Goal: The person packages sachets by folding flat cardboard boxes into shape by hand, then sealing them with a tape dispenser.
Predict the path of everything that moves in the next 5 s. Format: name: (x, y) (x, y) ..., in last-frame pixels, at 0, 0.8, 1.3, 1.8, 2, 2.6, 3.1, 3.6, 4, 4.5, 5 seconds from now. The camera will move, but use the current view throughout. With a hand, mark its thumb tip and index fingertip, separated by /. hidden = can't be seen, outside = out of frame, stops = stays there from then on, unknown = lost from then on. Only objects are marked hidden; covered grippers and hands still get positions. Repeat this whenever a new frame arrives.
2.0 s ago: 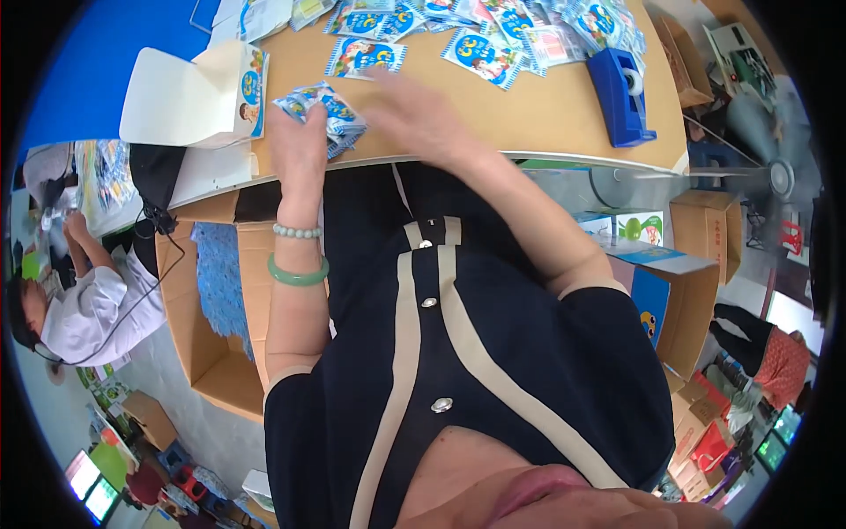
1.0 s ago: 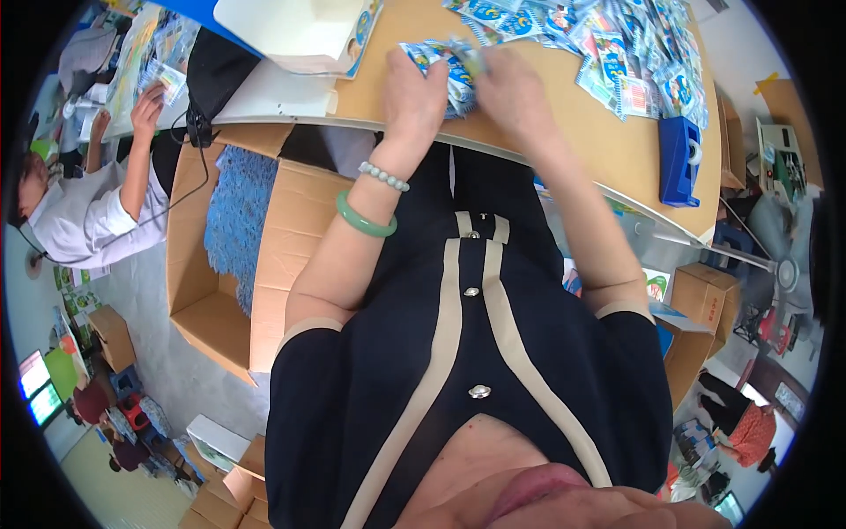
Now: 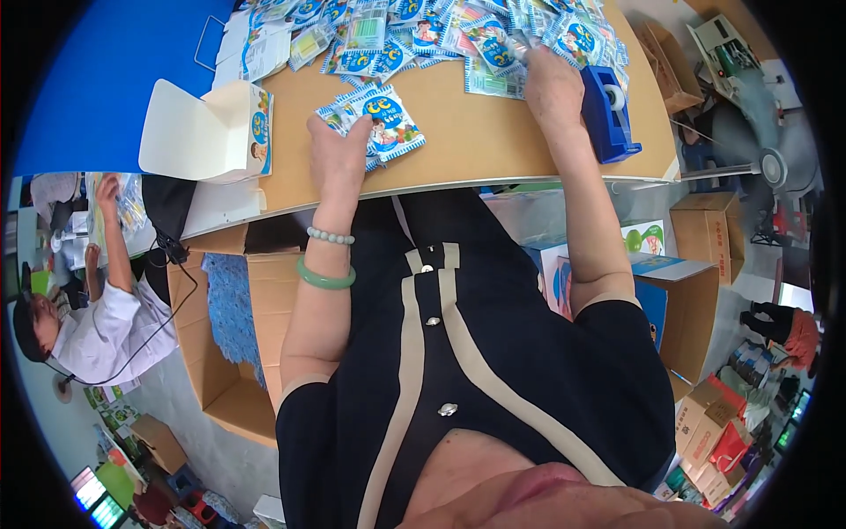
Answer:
stack of blue and white sachets: (377, 124) (373, 121) (347, 127) (360, 127) (365, 125) (370, 124) (333, 139) (345, 140) (353, 141) stops
sachet with green contents: (492, 79) (492, 79) (492, 79) (491, 84) (482, 74) (445, 59) hidden hidden hidden hidden hidden
small bunch of blue sachets: hidden hidden hidden hidden hidden hidden hidden (469, 26) (525, 39) (540, 73) (477, 28)
left hand: (366, 118)/(328, 119) (374, 113)/(336, 121) (359, 113)/(335, 117) (359, 120)/(323, 123) (361, 118)/(326, 123) (363, 120)/(327, 126) (341, 119)/(313, 131) unknown
right hand: (533, 63)/(528, 60) (402, 112)/(412, 106) (365, 138)/(372, 117) (507, 82)/(521, 66) (489, 64)/(495, 49) (453, 80)/(459, 62) (355, 163)/(349, 128) (470, 33)/(479, 28) (530, 35)/(525, 31) (534, 87)/(546, 84) (480, 22)/(490, 20)

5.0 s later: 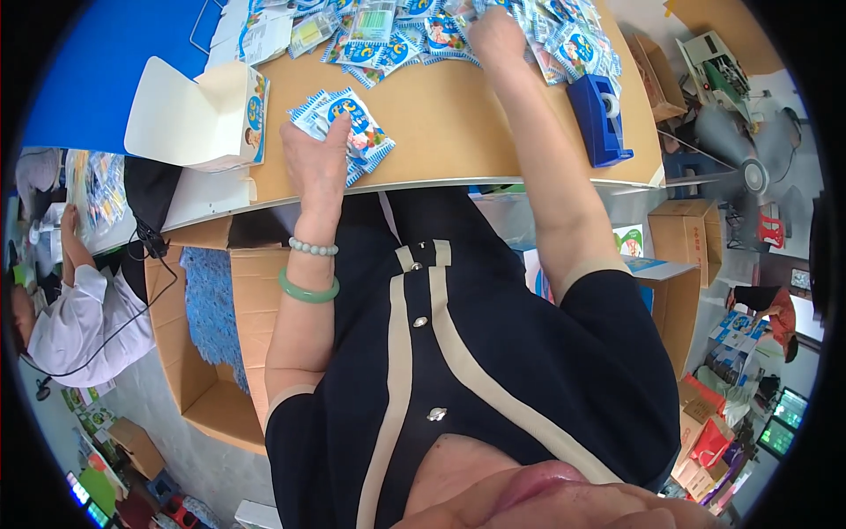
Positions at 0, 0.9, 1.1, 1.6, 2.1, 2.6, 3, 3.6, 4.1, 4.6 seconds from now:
stack of blue and white sachets: (348, 132) (353, 128) (347, 132) (339, 131) (352, 109) (284, 82) (231, 109) (290, 116) (286, 115) (283, 128)
white cardboard box with open lid: (215, 116) (215, 116) (215, 116) (215, 116) (215, 116) (215, 116) (215, 127) (293, 119) (288, 121) (287, 125)
small bunch of blue sachets: (472, 29) (431, 97) (414, 101) (364, 111) hidden hidden hidden hidden hidden hidden
left hand: (343, 116)/(309, 124) (349, 114)/(312, 120) (344, 114)/(305, 123) (320, 110)/(325, 118) (351, 95)/(336, 105) (272, 71)/(269, 77) (203, 118)/(204, 111) (285, 106)/(281, 114) (256, 131)/(255, 132) (254, 140)/(258, 141)
right hand: (476, 23)/(485, 22) (459, 97)/(455, 74) (437, 102)/(436, 77) (359, 133)/(375, 114) (357, 133)/(373, 106) (317, 94)/(294, 48) (206, 115)/(194, 115) (302, 114)/(308, 100) (300, 102)/(304, 85) (283, 112)/(277, 104)

